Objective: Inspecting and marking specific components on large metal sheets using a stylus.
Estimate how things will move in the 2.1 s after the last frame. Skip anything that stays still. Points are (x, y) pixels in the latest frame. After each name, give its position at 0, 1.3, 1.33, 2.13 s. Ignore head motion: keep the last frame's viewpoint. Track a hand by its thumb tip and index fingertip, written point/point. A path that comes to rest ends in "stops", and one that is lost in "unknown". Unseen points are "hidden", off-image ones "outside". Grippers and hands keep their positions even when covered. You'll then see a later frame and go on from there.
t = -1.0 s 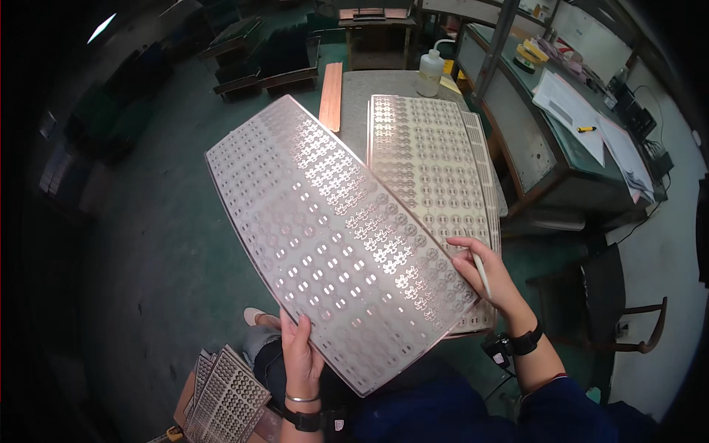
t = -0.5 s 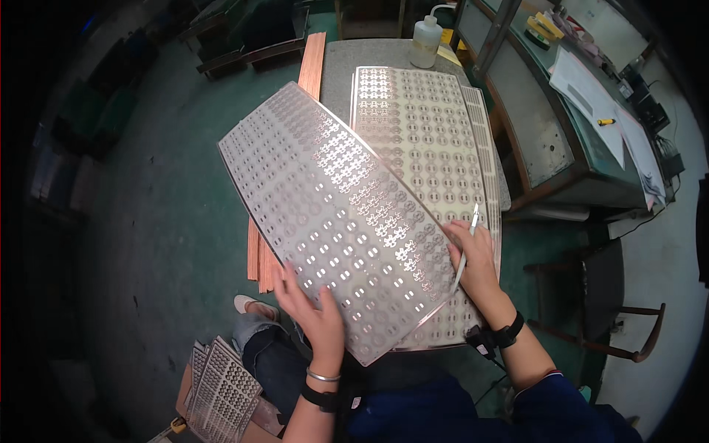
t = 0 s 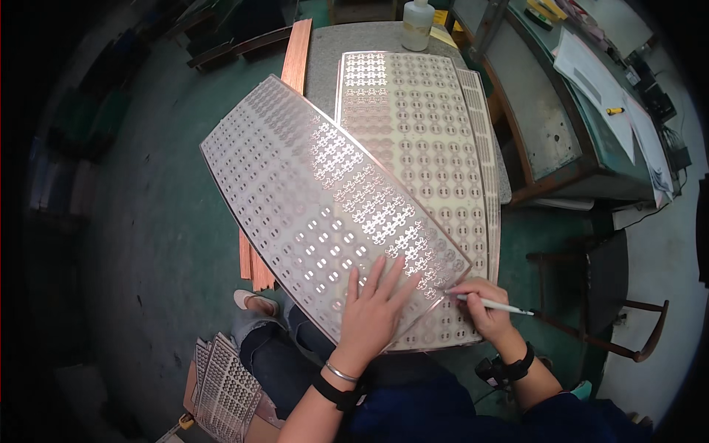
large silver patterned metal sheet: (327, 208) (337, 219) (337, 219) hidden
white stylus: (492, 305) (493, 318) (491, 318) (487, 321)
left hand: (399, 302)/(419, 275) (420, 319)/(427, 284) (420, 319)/(427, 284) unknown
right hand: (470, 296)/(461, 280) (460, 308)/(463, 299) stops

